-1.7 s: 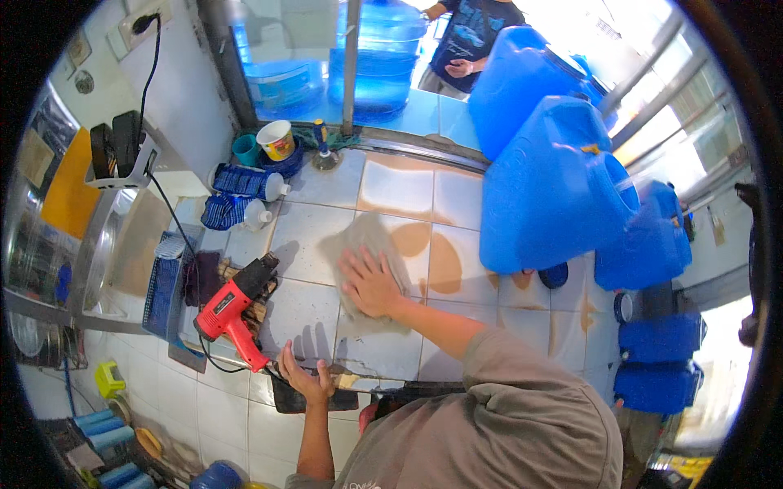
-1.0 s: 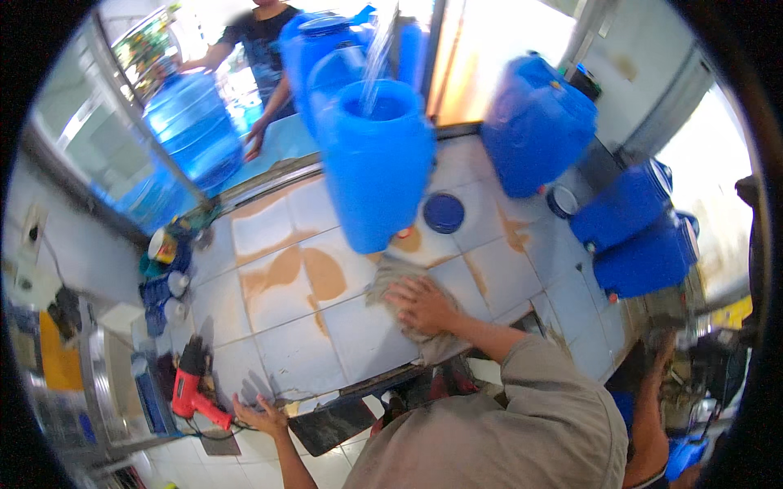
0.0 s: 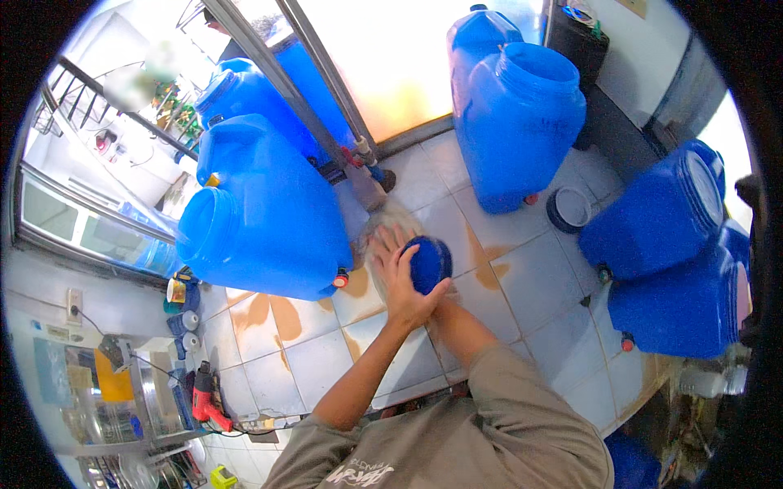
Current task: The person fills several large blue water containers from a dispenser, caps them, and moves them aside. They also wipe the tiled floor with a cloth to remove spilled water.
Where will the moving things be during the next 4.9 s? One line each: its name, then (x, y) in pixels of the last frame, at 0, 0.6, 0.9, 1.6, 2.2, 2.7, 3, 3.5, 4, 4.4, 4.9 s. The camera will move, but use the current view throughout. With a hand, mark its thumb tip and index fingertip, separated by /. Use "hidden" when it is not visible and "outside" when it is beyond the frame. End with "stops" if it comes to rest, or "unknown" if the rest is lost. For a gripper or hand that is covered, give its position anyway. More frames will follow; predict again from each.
grey-beige cloth: (394, 238) (436, 183) (466, 264) (586, 432) (566, 310) (420, 289) (406, 308) (454, 285) (562, 384) (617, 415) (678, 448)
dark blue round lid: (427, 264) (384, 267) stops
left hand: (442, 281)/(412, 249) (407, 282)/(386, 260) (402, 295)/(379, 266) (466, 361)/(470, 326) (536, 322)/(542, 284) (411, 315)/(405, 280) (400, 332)/(389, 299) (435, 317)/(428, 270) (554, 376)/(568, 348) (597, 405)/(602, 439) (678, 422)/(684, 432)
right hand: (408, 256)/(399, 235) (413, 172)/(424, 153) (451, 258)/(460, 232) (598, 424)/(608, 430) (573, 311)/(591, 298) (564, 132)/(555, 129) (550, 119)/(541, 117) (566, 200)/(558, 198) (539, 411)/(539, 352) (584, 424)/(591, 402) (663, 434)/(668, 438)

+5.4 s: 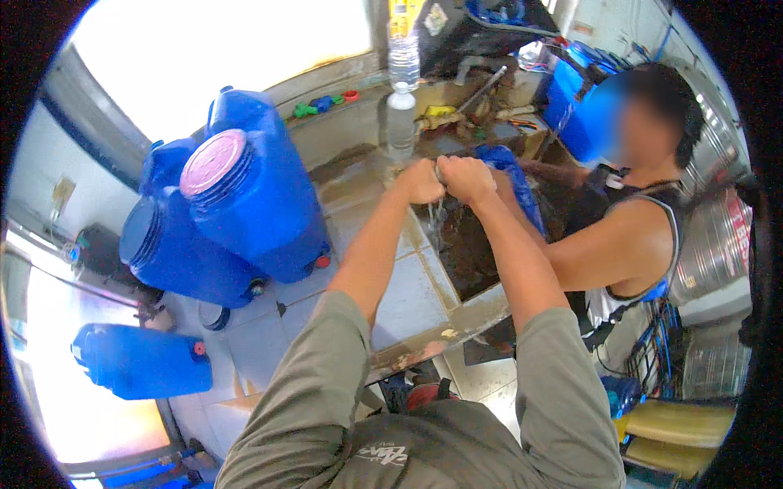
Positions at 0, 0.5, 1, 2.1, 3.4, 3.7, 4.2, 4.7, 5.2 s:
grey-beige cloth: (438, 175) (349, 350) (180, 412) stops
dark blue round lid: (252, 467) (252, 467) (252, 467) hidden outside outside outside outside outside
left hand: (434, 190)/(431, 183) (334, 339)/(320, 327) (209, 440)/(191, 460) (154, 374)/(114, 401) outside (343, 488)/outside outside outside outside
right hand: (446, 175)/(446, 168) (350, 379)/(330, 334) (218, 337)/(210, 323) (161, 294)/(159, 301) (171, 442)/(171, 435) (171, 439)/(171, 434) (173, 433)/(175, 428) (183, 441)/(187, 433) (187, 436)/(195, 428)

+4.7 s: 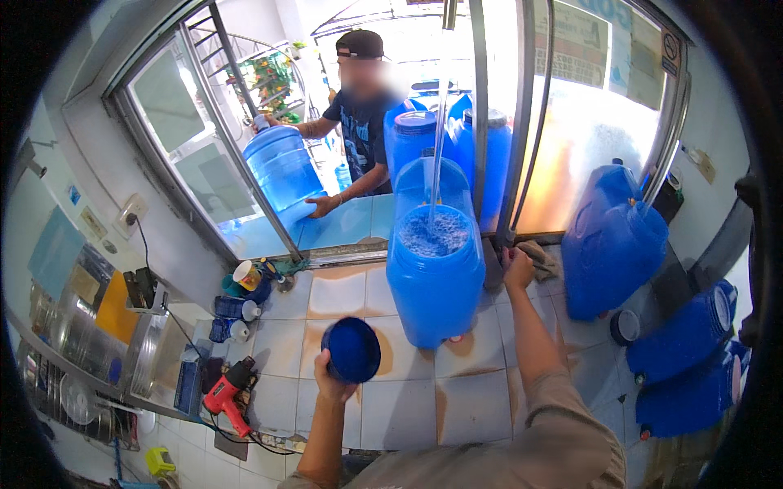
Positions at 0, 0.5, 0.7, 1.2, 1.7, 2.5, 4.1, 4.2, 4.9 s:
dark blue round lid: (351, 350) (429, 226) (448, 228) (449, 222) (426, 234) (446, 239) (342, 141) stops
bright blue water container: (434, 267) (434, 267) (434, 267) (434, 267) (434, 267) (442, 266) (357, 183) stops
left hand: (320, 350)/(345, 324) (443, 259)/(430, 185) (457, 271)/(460, 204) (470, 238)/(432, 201) (417, 253)/(401, 221) (452, 171)/(451, 189) (346, 169)/(344, 133) (345, 169)/(344, 132) (418, 417)/(411, 382)
right hand: (505, 248)/(511, 255) (506, 253)/(507, 262) (511, 234)/(523, 239) (430, 180)/(423, 159) (443, 219)/(440, 211) (430, 281)/(499, 232) (378, 371)/(391, 335) (395, 378)/(408, 343) (694, 321)/(709, 284)

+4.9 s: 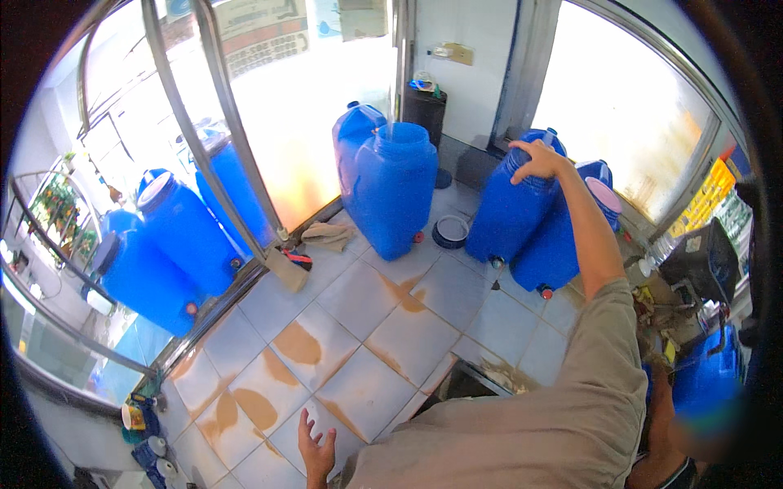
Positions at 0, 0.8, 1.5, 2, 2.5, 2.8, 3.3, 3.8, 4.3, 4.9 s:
deep blue water container: (511, 205) (254, 373) (243, 356) (245, 346) (246, 346) (240, 325) (235, 306) stops
blue round lid: (529, 163) (240, 429) (214, 404) (229, 406) (279, 271) (346, 322) stops
blue water container with pink lid: (563, 238) (563, 238) (563, 238) (563, 238) (563, 238) (563, 238) (563, 238) (567, 227) (535, 208) (530, 208)
left hand: (332, 432)/(302, 411) (321, 441)/(214, 409) (294, 406)/(231, 380) (295, 401)/(200, 375) (299, 403)/(200, 373) (273, 367)/(193, 332) (236, 330)/(178, 294) (224, 408)/(198, 399) (268, 428)/(240, 423) outside
right hand: (513, 183)/(512, 144) (277, 461)/(224, 389) (236, 435)/(215, 395) (261, 457)/(232, 426) (286, 301)/(277, 247) (335, 322)/(341, 282) (542, 185)/(572, 166) (581, 205)/(589, 187) (549, 170)/(554, 156) (444, 298)/(449, 273)

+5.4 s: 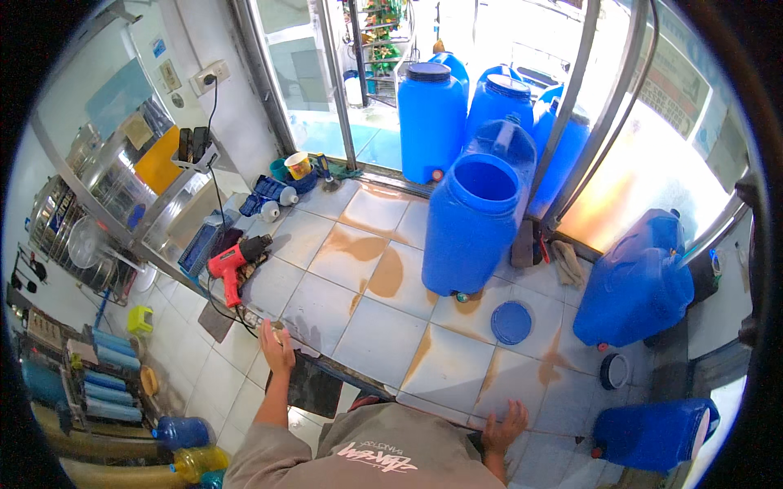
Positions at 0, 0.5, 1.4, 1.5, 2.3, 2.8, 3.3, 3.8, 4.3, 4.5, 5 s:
grey-beige cloth: (566, 263) (566, 263) (566, 257) (564, 258) (587, 270) (358, 331) (350, 336) (354, 339) (344, 335) (333, 325) (247, 327)
left hand: (287, 330)/(267, 319) (305, 326)/(288, 300) (288, 325)/(273, 309) (285, 329)/(270, 315) (409, 327)/(409, 315) (316, 335)/(342, 317) (327, 318)/(329, 300) (330, 322)/(333, 315) (319, 313)/(322, 311) (295, 309)/(290, 304) (207, 299)/(207, 283)
right hand: (492, 413)/(512, 402) (498, 412)/(522, 399) (566, 273)/(567, 275) (567, 270)/(572, 272) (619, 261)/(617, 255) (440, 346)/(445, 332) (397, 364)/(407, 342) (403, 352)/(408, 345) (402, 349)/(404, 344) (393, 362)/(404, 354) (388, 419)/(396, 396)

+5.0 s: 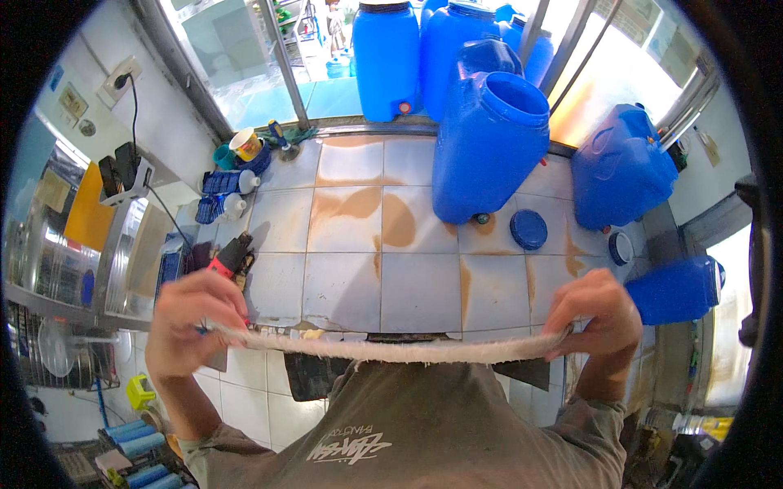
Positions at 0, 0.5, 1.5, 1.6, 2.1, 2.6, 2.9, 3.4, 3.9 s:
grey-beige cloth: (391, 351) (379, 291) (410, 271) (367, 294) (337, 164) (340, 250) (348, 175) (400, 165) (336, 294)
left hand: (252, 345)/(243, 324) (301, 260)/(300, 257) (297, 320)/(263, 304) (298, 321)/(262, 306) (308, 323)/(272, 308) (301, 323)/(270, 308) (304, 322)/(271, 309) (304, 324)/(273, 311) (297, 318)/(270, 304)
right hand: (546, 354)/(546, 328) (455, 248)/(458, 243) (392, 302)/(375, 281) (357, 336)/(333, 320) (313, 162)/(312, 149) (330, 270)/(313, 257) (316, 179)/(315, 160) (380, 146)/(395, 135) (328, 309)/(317, 279)

